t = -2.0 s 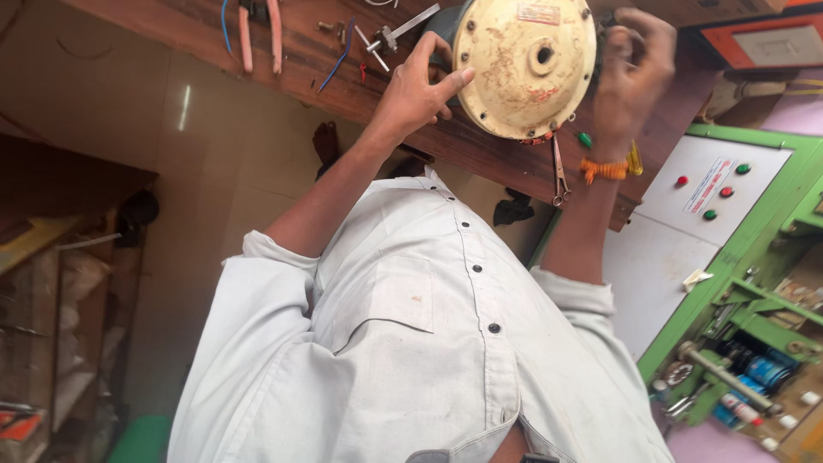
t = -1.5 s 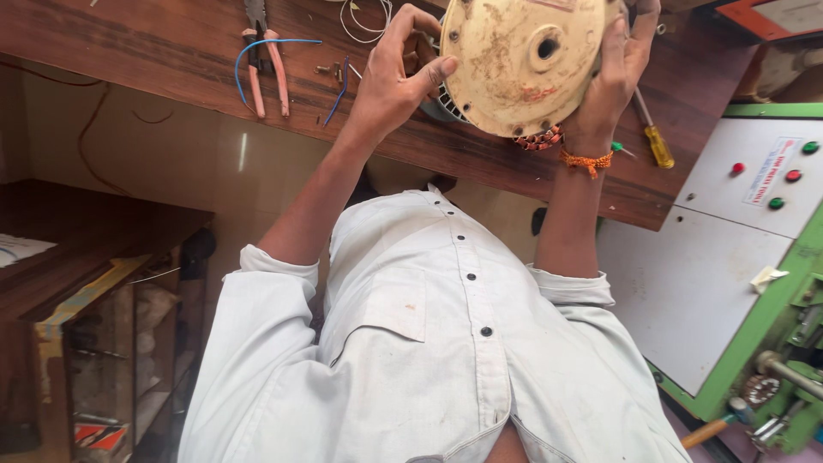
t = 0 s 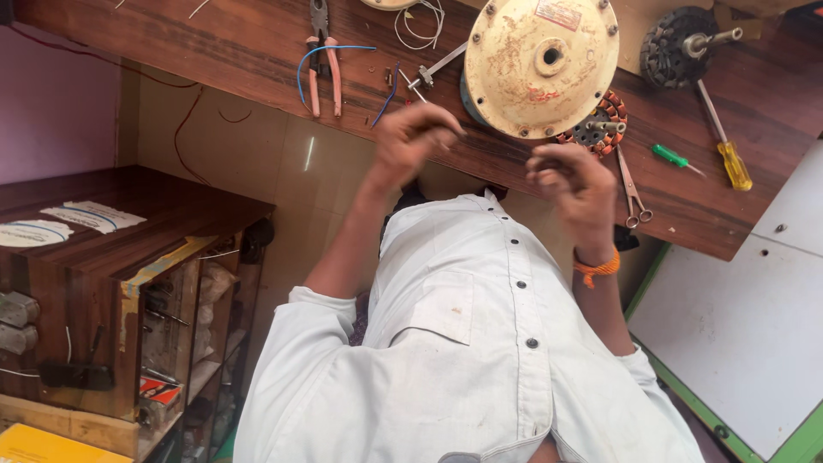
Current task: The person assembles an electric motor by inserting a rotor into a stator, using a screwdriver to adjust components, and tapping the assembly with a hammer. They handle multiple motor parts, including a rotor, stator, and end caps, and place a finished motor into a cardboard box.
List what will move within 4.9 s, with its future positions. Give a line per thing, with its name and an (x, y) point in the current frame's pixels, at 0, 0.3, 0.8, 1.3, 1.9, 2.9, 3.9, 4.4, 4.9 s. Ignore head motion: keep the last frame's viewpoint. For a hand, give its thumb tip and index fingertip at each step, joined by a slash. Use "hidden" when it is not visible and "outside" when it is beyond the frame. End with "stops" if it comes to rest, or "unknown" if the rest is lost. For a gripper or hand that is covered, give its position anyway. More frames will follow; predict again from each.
cream round motor end cover: (541, 62) (541, 62) (541, 62) (541, 62) (541, 62) (506, 38) (506, 40) (514, 54) (511, 55)
green-handled screwdriver: (676, 159) (676, 159) (676, 159) (676, 159) (676, 159) (644, 102) (583, 64) (577, 101) (591, 91)
small metal screw: (462, 134) (516, 158) (505, 87) (497, 85) hidden hidden hidden hidden hidden
left hand: (451, 132)/(454, 124) (511, 165)/(509, 155) (503, 123)/(489, 80) (473, 94)/(479, 98) (468, 101)/(458, 90) (436, 85)/(419, 63) (459, 80)/(434, 21) (461, 85)/(468, 67) (454, 74)/(457, 57)
right hand: (544, 168)/(543, 154) (516, 166)/(525, 149) (514, 93)/(510, 80) (511, 94)/(499, 84) (603, 142)/(599, 134) (628, 104)/(729, 80) (578, 49)/(593, 33) (574, 88)/(582, 78) (569, 88)/(597, 57)

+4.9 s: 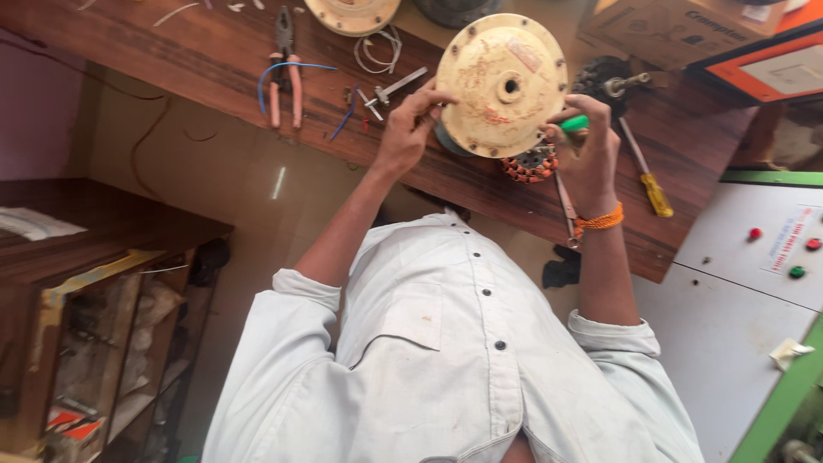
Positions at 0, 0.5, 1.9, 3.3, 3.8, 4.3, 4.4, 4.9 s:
green-handled screwdriver: (568, 125) (569, 122) (478, 100) (465, 111) (554, 144) (622, 214) (620, 214) (636, 201)
left hand: (443, 108)/(446, 94) (446, 111)/(441, 88) (462, 117)/(454, 96) (353, 103)/(350, 76) (490, 20)/outside (513, 27)/(527, 11) (509, 28)/(518, 14) (510, 23)/(520, 7)
right hand: (547, 124)/(571, 97) (542, 119)/(582, 90) (466, 95)/(483, 73) (462, 122)/(457, 93) (540, 145)/(563, 126) (614, 209)/(644, 206) (612, 206)/(640, 205) (625, 196)/(652, 193)

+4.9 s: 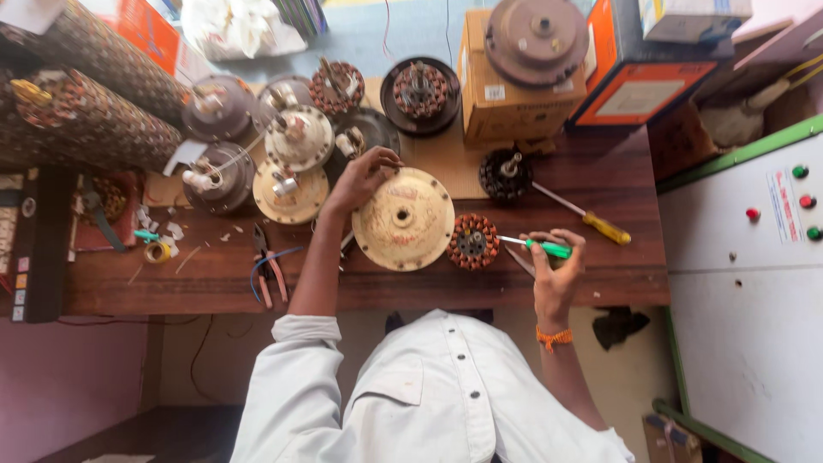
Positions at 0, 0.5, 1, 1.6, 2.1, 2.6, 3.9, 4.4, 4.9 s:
green-handled screwdriver: (538, 246) (538, 251) (534, 247) (537, 248) (537, 247) (532, 250) (427, 163) (406, 163) (428, 147)
left hand: (395, 172)/(397, 160) (402, 176)/(407, 170) (402, 177)/(405, 169) (400, 177)/(402, 167) (398, 174)/(403, 166) (406, 173)/(412, 169) (403, 171)/(413, 165) (400, 163)/(409, 156) (296, 252)/(294, 251)
right hand: (534, 244)/(552, 232) (535, 248)/(554, 238) (531, 245)/(550, 234) (535, 245)/(553, 236) (535, 245)/(554, 234) (535, 246)/(550, 235) (419, 163)/(422, 146) (403, 165)/(397, 143) (430, 155)/(431, 137)

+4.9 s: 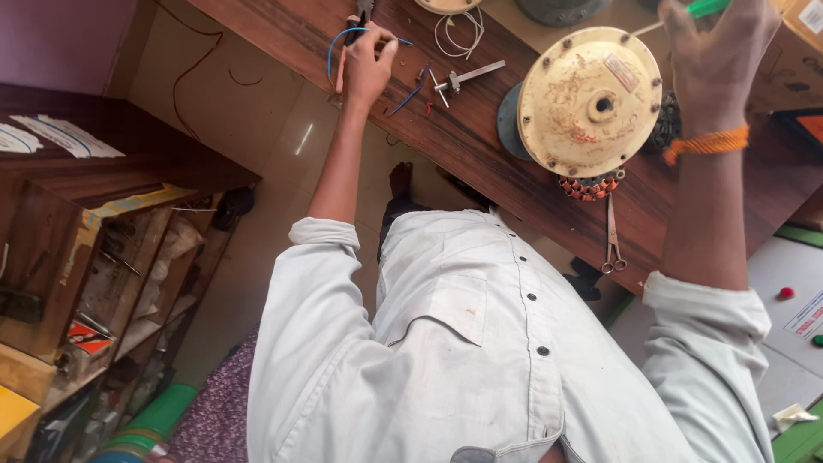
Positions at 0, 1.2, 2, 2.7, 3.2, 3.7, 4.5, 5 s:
green-handled screwdriver: (688, 13) hidden (673, 245) (654, 225) (670, 192) (659, 171) (645, 162) (647, 156)
left hand: (400, 28)/(397, 26) (470, 72)/(472, 62) (583, 152)/(592, 150) (575, 153)/(600, 142) (591, 162)/(595, 149) (597, 160)/(604, 150) (586, 159)/(636, 134) (614, 117)/(631, 95)

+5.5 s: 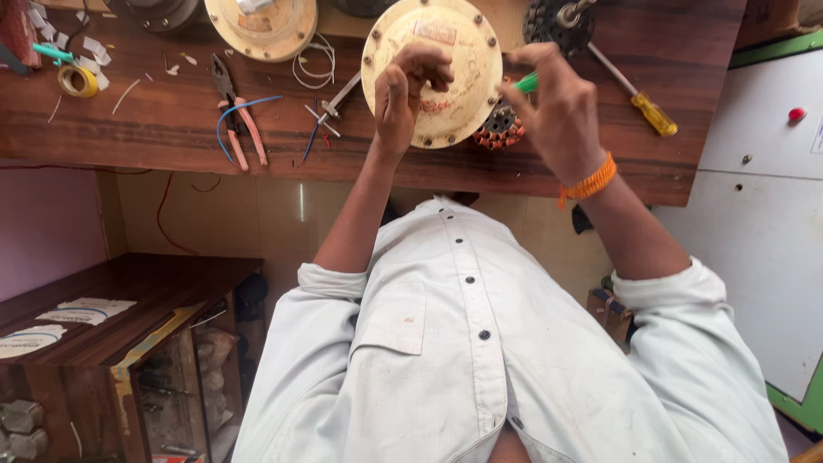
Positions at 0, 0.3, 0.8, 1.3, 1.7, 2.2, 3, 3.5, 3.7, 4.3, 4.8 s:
cream round motor end cover: (432, 71) (432, 71) (432, 71) (432, 71) (432, 70) (634, 78) (660, 30) stops
green-handled screwdriver: (519, 87) (514, 90) (516, 86) (593, 96) stops
copper-wound stator with shaft: (499, 125) (499, 125) (499, 125) (499, 125) (499, 125) (506, 106) (563, 129) (453, 78) (448, 77) (414, 61) (414, 61)
left hand: (388, 72)/(444, 62) (385, 74)/(442, 64) (384, 75)/(438, 69) (358, 110)/(366, 112) (376, 84)/(363, 68) (526, 120)/(525, 76) (545, 99)/(544, 100) (416, 6)/outside (425, 2)/outside (362, 95)/(349, 63) (320, 89)/(328, 58)
right hand: (493, 94)/(507, 71) (495, 97)/(505, 73) (500, 92)/(508, 55) (612, 117)/(621, 110) (512, 43)/(489, 24) (689, 80)/(645, 63) (649, 100)/(649, 89) (548, 121)/(539, 115) (546, 134)/(537, 128) (515, 158)/(508, 150) (482, 172)/(468, 162)

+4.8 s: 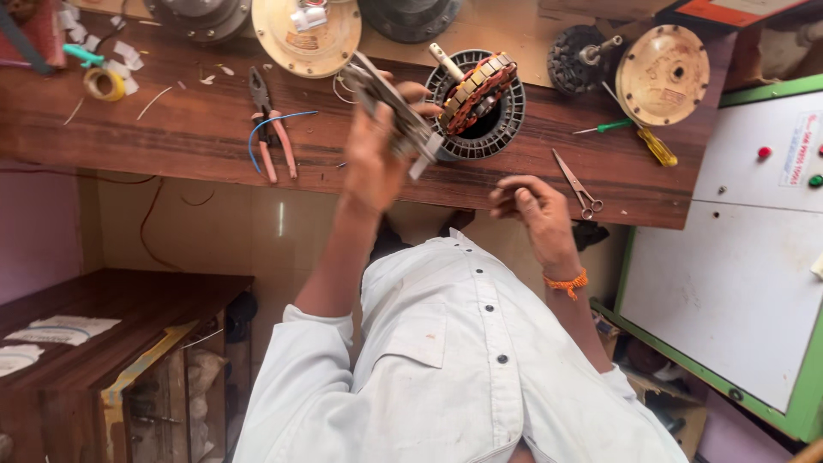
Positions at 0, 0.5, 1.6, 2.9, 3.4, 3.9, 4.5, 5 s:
metal bearing puller with T-handle: (396, 113) (509, 145) (485, 117) (479, 134) (485, 130) (498, 131) (522, 149) (505, 123)
left hand: (384, 106)/(391, 78) (509, 132)/(529, 113) (470, 92)/(462, 46) (449, 108)/(455, 74) (462, 102)/(470, 64) (481, 93)/(494, 62) (519, 116)/(542, 99) (499, 114)/(520, 97)
right hand: (527, 191)/(509, 181) (532, 178)/(565, 144) (533, 183)/(511, 151) (527, 191)/(513, 157) (529, 187)/(528, 141) (543, 178)/(529, 131) (552, 178)/(544, 176) (535, 156)/(527, 158)

